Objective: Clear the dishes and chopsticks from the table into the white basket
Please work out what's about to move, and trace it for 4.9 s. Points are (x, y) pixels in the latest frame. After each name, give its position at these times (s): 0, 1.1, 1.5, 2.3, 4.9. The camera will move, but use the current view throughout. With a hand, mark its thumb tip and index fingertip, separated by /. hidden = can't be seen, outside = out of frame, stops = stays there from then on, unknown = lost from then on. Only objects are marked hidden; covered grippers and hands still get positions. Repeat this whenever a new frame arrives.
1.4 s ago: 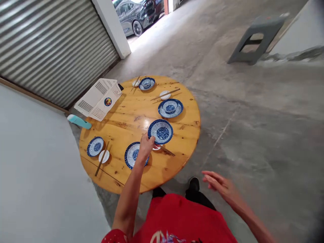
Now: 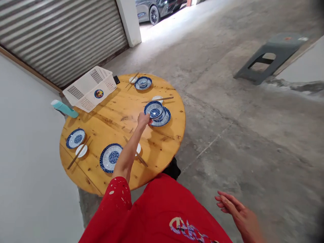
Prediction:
stack of blue-and-white bowls: (153, 111) (158, 115) (158, 114) (158, 115) (154, 97)
left hand: (149, 115)/(151, 117) (151, 115)/(149, 115) (151, 113)/(145, 116) unknown
right hand: (219, 195)/(216, 194) (219, 124)/(217, 130) (228, 104)/(224, 110) (195, 84)/(195, 91) (151, 93)/(152, 96)

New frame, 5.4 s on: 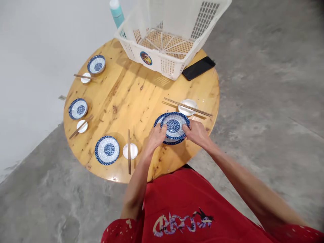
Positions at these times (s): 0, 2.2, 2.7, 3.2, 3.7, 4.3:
stack of blue-and-white bowls: (174, 126) (220, 164) (273, 144) (311, 99) outside outside
left hand: (165, 124)/(166, 129) (214, 161)/(208, 150) (267, 142)/(249, 131) unknown
right hand: (184, 125)/(183, 129) (226, 168)/(222, 170) (290, 147)/(274, 149) outside/(313, 105) unknown

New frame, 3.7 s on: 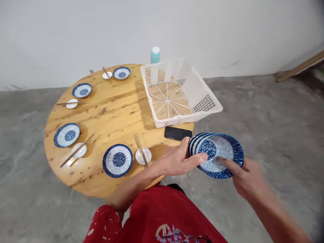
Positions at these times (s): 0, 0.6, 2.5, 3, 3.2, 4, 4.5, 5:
stack of blue-and-white bowls: (218, 155) (196, 84) (157, 78) (156, 83) stops
left hand: (207, 155)/(195, 144) (188, 80)/(186, 90) (156, 80)/(158, 84) (109, 125)/(109, 126) (107, 155)/(107, 155) (121, 175)/(124, 178) (138, 200)/(140, 202) (159, 189)/(160, 190)

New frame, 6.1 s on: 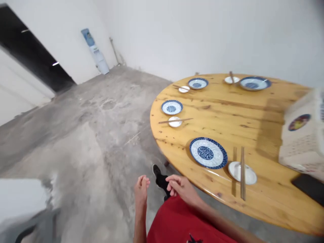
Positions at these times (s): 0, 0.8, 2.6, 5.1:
blue-and-white plate: (255, 84) (255, 84) (255, 84) (267, 71)
right hand: (168, 181)/(166, 182) (139, 119)/(139, 122) (163, 67)/(162, 70) (201, 74)/(201, 76)

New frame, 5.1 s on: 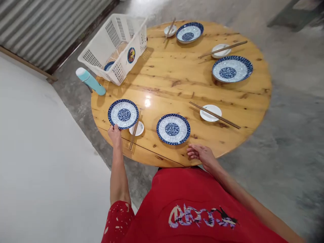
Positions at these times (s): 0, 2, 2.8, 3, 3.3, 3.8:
blue-and-white plate: (123, 114) (204, 130) (310, 97) outside outside (267, 54)
left hand: (116, 124)/(117, 127) (170, 136)/(168, 142) (252, 107)/(245, 115) (284, 98)/(278, 107) (298, 87)/(296, 96) (249, 73)/(257, 76)
right hand: (190, 145)/(189, 146) (197, 134)/(202, 138) (315, 107)/(300, 118) outside outside (289, 44)/(290, 52)

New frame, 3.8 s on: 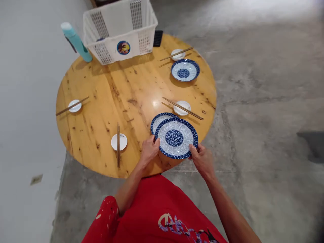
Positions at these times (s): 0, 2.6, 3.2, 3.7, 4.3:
blue-and-white plate: (176, 138) (199, 116) (219, 88) (221, 63) (191, 65)
left hand: (158, 140)/(155, 145) (185, 119)/(182, 125) (203, 93)/(202, 99) (210, 72)/(214, 76) (183, 73)/(188, 75)
right hand: (189, 146)/(191, 153) (218, 108)/(213, 113) (236, 80)/(232, 87) (232, 55)/(230, 61) (200, 60)/(199, 64)

